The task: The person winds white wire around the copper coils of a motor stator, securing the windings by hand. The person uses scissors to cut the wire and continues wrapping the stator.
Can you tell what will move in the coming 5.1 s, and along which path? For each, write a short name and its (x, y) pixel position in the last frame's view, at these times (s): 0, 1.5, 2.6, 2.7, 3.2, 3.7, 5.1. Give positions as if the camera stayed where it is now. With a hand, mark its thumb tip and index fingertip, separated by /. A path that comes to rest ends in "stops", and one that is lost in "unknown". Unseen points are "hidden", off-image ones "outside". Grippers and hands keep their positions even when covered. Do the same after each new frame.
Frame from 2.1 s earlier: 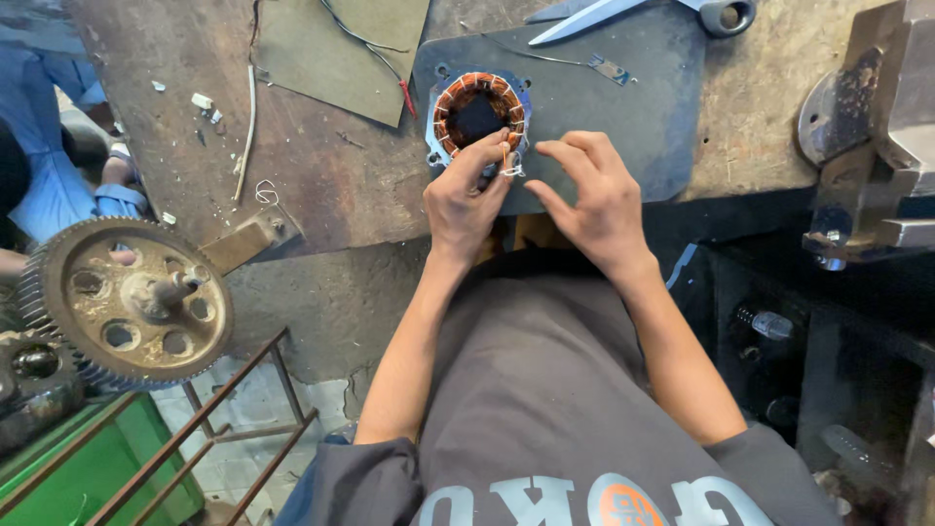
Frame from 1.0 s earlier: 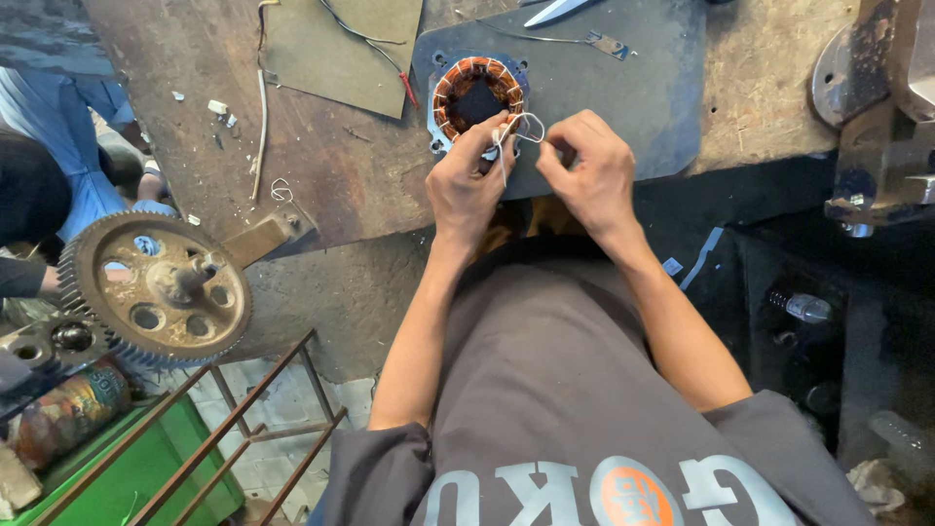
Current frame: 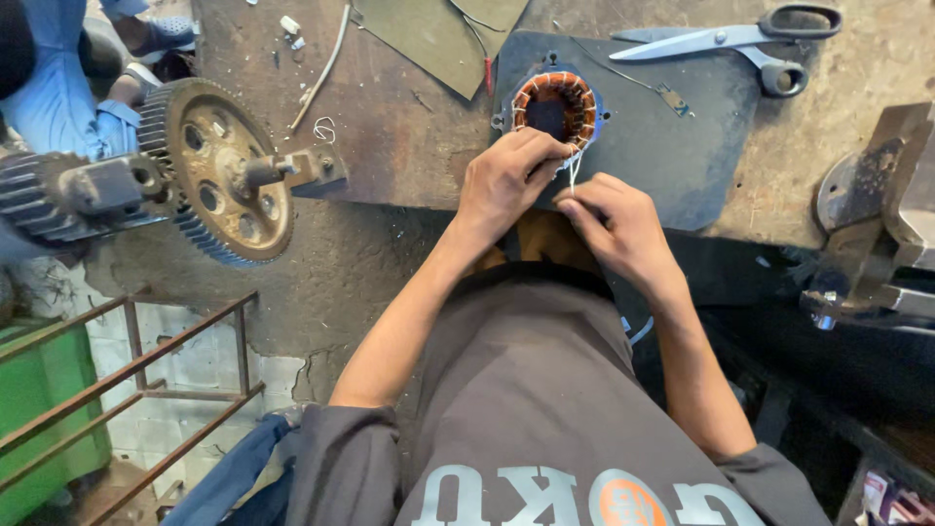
motor stator with copper coils: (554, 114) (537, 91) (561, 135) (559, 127) (554, 130) stops
white binding string: (573, 169) (593, 165) (624, 151) (622, 147) (626, 165) (612, 164) (583, 156)
left hand: (559, 161)/(561, 148) (579, 134)/(568, 131) (584, 183)/(573, 171) (580, 185)/(571, 183) (594, 177)/(597, 155) (602, 178)/(598, 172) (546, 187)/(561, 162)
right hand: (574, 209)/(576, 211) (598, 152)/(593, 165) (679, 126)/(667, 150) (678, 126)/(664, 145) (660, 165)/(648, 168) (623, 118)/(621, 125) (588, 128)/(603, 154)

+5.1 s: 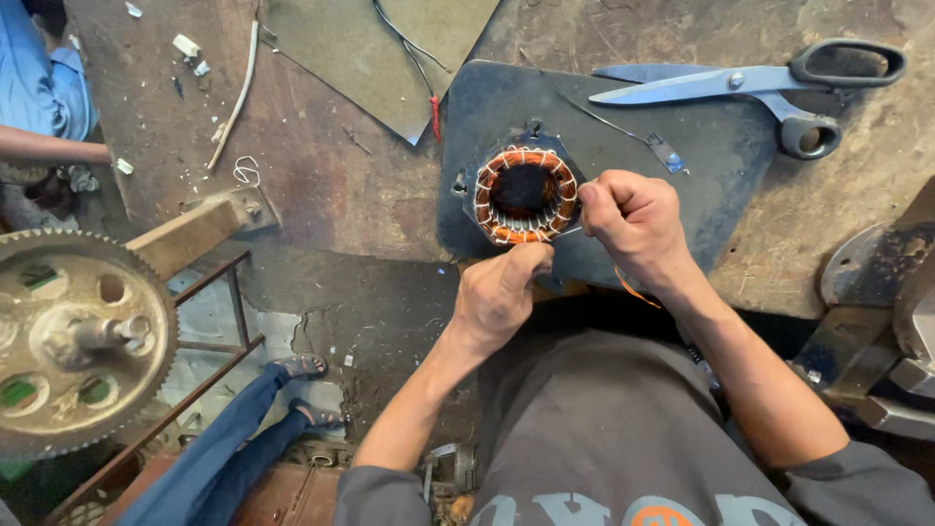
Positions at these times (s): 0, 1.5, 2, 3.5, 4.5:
motor stator with copper coils: (524, 196) (581, 171) (577, 167) (576, 194) (540, 203)
white binding string: (568, 232) hidden (642, 205) (666, 206) (607, 268)
large black-handled scissors: (739, 82) (739, 82) (739, 82) (739, 82) (760, 80)
left hand: (524, 262)/(539, 248) (619, 229)/(648, 209) (618, 194)/(625, 179) (622, 155)/(635, 134) (577, 276)/(582, 264)
right hand: (576, 197)/(595, 227) (595, 212)/(590, 196) (625, 193)/(623, 192) (604, 216)/(619, 193) (851, 141)/(851, 93)

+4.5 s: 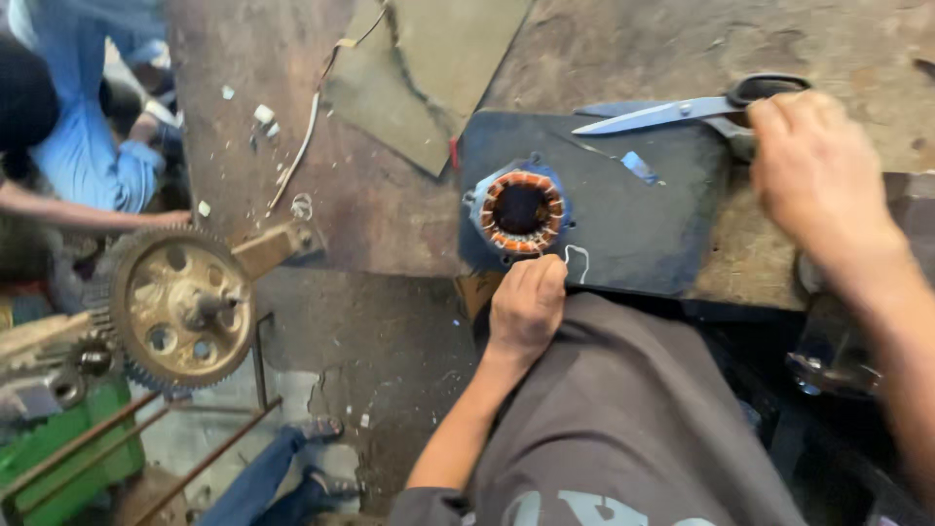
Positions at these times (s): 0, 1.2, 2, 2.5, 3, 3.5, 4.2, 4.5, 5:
motor stator with copper coils: (520, 212) (520, 212) (520, 212) (494, 208) (485, 209) (490, 202) (504, 186) (526, 211) (531, 225)
white binding string: (576, 259) (481, 275) (692, 280) (616, 300) (518, 325) (518, 325) (518, 325) (518, 325) hidden
large black-handled scissors: (690, 110) (662, 239) (837, 78) (649, 176) stops
left hand: (556, 276)/(557, 261) (544, 271)/(537, 263) (721, 237)/(724, 226) (514, 264)/(496, 246) (494, 265)/(480, 246) (488, 261)/(475, 243) (417, 385)/(430, 368) (407, 393)/(417, 384) (484, 237)/(468, 198)
right hand: (766, 150)/(755, 112) (740, 284)/(714, 235) (932, 126)/(905, 69) (543, 255)/(513, 226) (512, 264)/(497, 233) (494, 258)/(494, 239) (530, 197)/(500, 168) (570, 221)/(539, 203) (566, 202)/(552, 175)

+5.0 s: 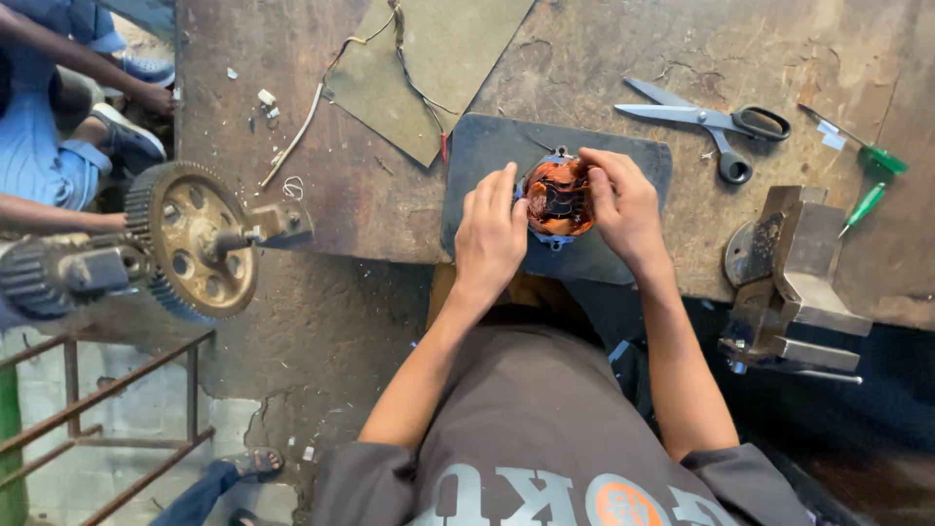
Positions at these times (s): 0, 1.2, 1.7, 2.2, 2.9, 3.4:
left hand: (525, 202)/(513, 166) (568, 248)/(566, 218) (569, 240)/(563, 219) (570, 248)/(564, 223) (577, 237)/(571, 218) (574, 233)/(572, 214)
right hand: (598, 173)/(587, 151) (596, 241)/(580, 214) (588, 236)/(575, 220) (586, 243)/(578, 221) (587, 237)/(580, 214) (589, 235)/(585, 204)

